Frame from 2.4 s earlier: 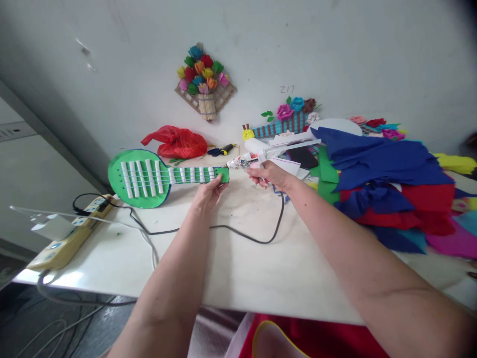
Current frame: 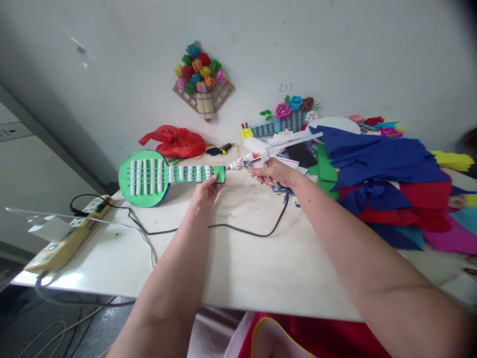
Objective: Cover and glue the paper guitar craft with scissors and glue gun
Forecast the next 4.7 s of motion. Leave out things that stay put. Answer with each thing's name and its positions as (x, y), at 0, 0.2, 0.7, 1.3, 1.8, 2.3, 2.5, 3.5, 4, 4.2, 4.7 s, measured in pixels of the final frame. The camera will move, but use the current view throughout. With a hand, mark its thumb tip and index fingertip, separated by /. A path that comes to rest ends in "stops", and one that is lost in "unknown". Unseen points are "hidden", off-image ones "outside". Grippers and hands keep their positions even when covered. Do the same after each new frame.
green paper guitar: (159, 176) (159, 176) (163, 176) (169, 176) (168, 176) (169, 176) (169, 175) (170, 176) (169, 177) (168, 177) (163, 179)
white hot glue gun: (256, 160) (256, 159) (255, 161) (254, 164) (254, 163) (255, 160) (255, 160) (252, 165) (251, 166) stops
right hand: (248, 172)/(255, 178) (247, 172)/(254, 177) (245, 174)/(257, 178) (246, 178)/(259, 179) (246, 177)/(259, 178) (245, 174)/(252, 176) (245, 173)/(251, 174) (245, 180)/(257, 179) (243, 183)/(255, 181) stops

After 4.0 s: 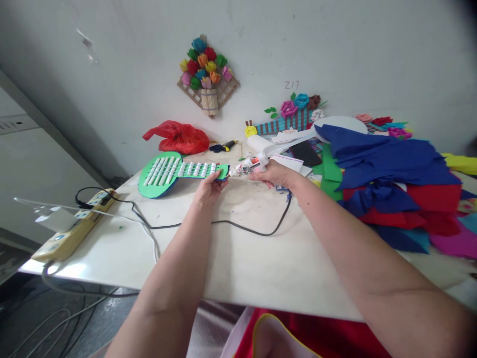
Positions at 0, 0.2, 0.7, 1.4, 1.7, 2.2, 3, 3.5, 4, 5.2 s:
green paper guitar: (173, 172) (172, 172) (167, 174) (163, 174) (164, 174) (160, 168) (151, 174) (152, 173) (146, 174) (166, 156)
white hot glue gun: (256, 163) (255, 163) (252, 164) (252, 163) (257, 156) (265, 151) (248, 163) (249, 164) hidden (254, 161)
left hand: (220, 172)/(219, 163) (220, 171)/(219, 163) (219, 168)/(217, 161) (220, 165)/(218, 159) (219, 166)/(218, 159) (222, 169)/(218, 160) (222, 166)/(220, 165) (223, 166)/(219, 164) (221, 166)/(217, 165) (234, 175)/(233, 170)
right hand: (247, 180)/(259, 179) (247, 180)/(257, 179) (245, 179)/(252, 178) (243, 178)/(248, 176) (247, 168)/(252, 171) (255, 158)/(259, 163) (234, 170)/(241, 178) (237, 172)/(239, 170) unknown

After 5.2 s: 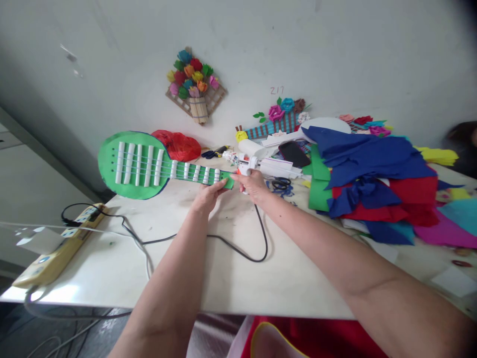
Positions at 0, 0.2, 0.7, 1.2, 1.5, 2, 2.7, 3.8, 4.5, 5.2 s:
green paper guitar: (155, 167) (155, 167) (157, 167) (157, 169) (157, 170) (162, 167) (171, 170) (156, 180) (154, 186) (147, 180)
left hand: (226, 181)/(224, 176) (225, 181)/(224, 176) (226, 181)/(225, 177) (225, 180)/(222, 177) (224, 180)/(222, 178) (226, 181)/(225, 178) (210, 170)/(219, 171) (195, 168)/(203, 168) (186, 170)/(196, 169) (192, 167)/(199, 167)
right hand: (230, 174)/(236, 175) (230, 174)/(235, 172) (230, 174)/(236, 174) (234, 172)/(241, 173) (238, 177)/(243, 171) (231, 175)/(240, 176) (233, 175)/(244, 176) (249, 152)/(245, 166) (244, 164)/(241, 178) (244, 165)/(243, 182)

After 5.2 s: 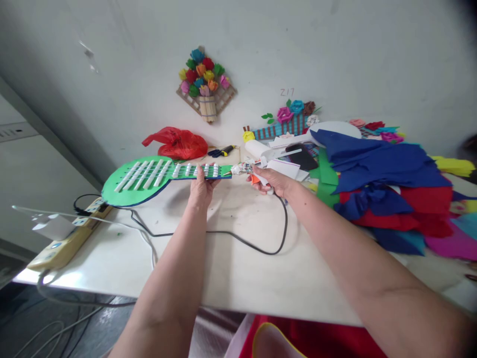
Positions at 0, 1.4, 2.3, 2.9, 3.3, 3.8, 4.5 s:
green paper guitar: (157, 175) (158, 170) (161, 175) (159, 171) (161, 168) (167, 167) (168, 169)
white hot glue gun: (253, 172) (256, 171) (257, 171) (263, 168) (265, 181) (269, 177) (264, 179)
left hand: (200, 164)/(207, 165) (205, 165)/(210, 165) (202, 166)/(208, 164) (207, 169)/(213, 166) (211, 169)/(216, 166) stops
right hand: (252, 164)/(249, 182) (254, 167)/(252, 183) (257, 169)/(254, 185) (261, 157)/(257, 173) (263, 177)/(260, 189) (262, 181)/(262, 187) (253, 189)/(262, 194)

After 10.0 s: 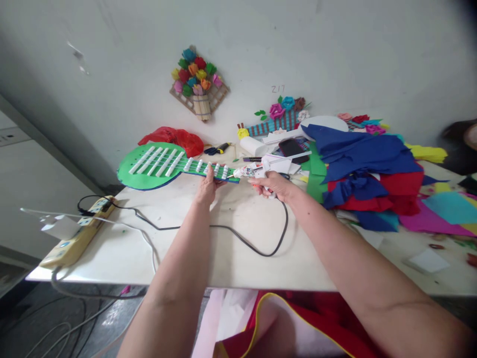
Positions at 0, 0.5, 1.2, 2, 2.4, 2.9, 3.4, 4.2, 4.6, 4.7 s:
white hot glue gun: (257, 172) (257, 172) (257, 172) (260, 170) (257, 171) (258, 172) (260, 169) (258, 170) (268, 163) (270, 162)
right hand: (248, 181)/(255, 186) (250, 182)/(260, 188) (249, 183)/(259, 189) (252, 182)/(262, 187) (250, 184)/(259, 188) (251, 185)/(258, 188) (252, 181)/(261, 186) (251, 183)/(261, 187) (257, 174)/(265, 180) (259, 172)/(266, 178)

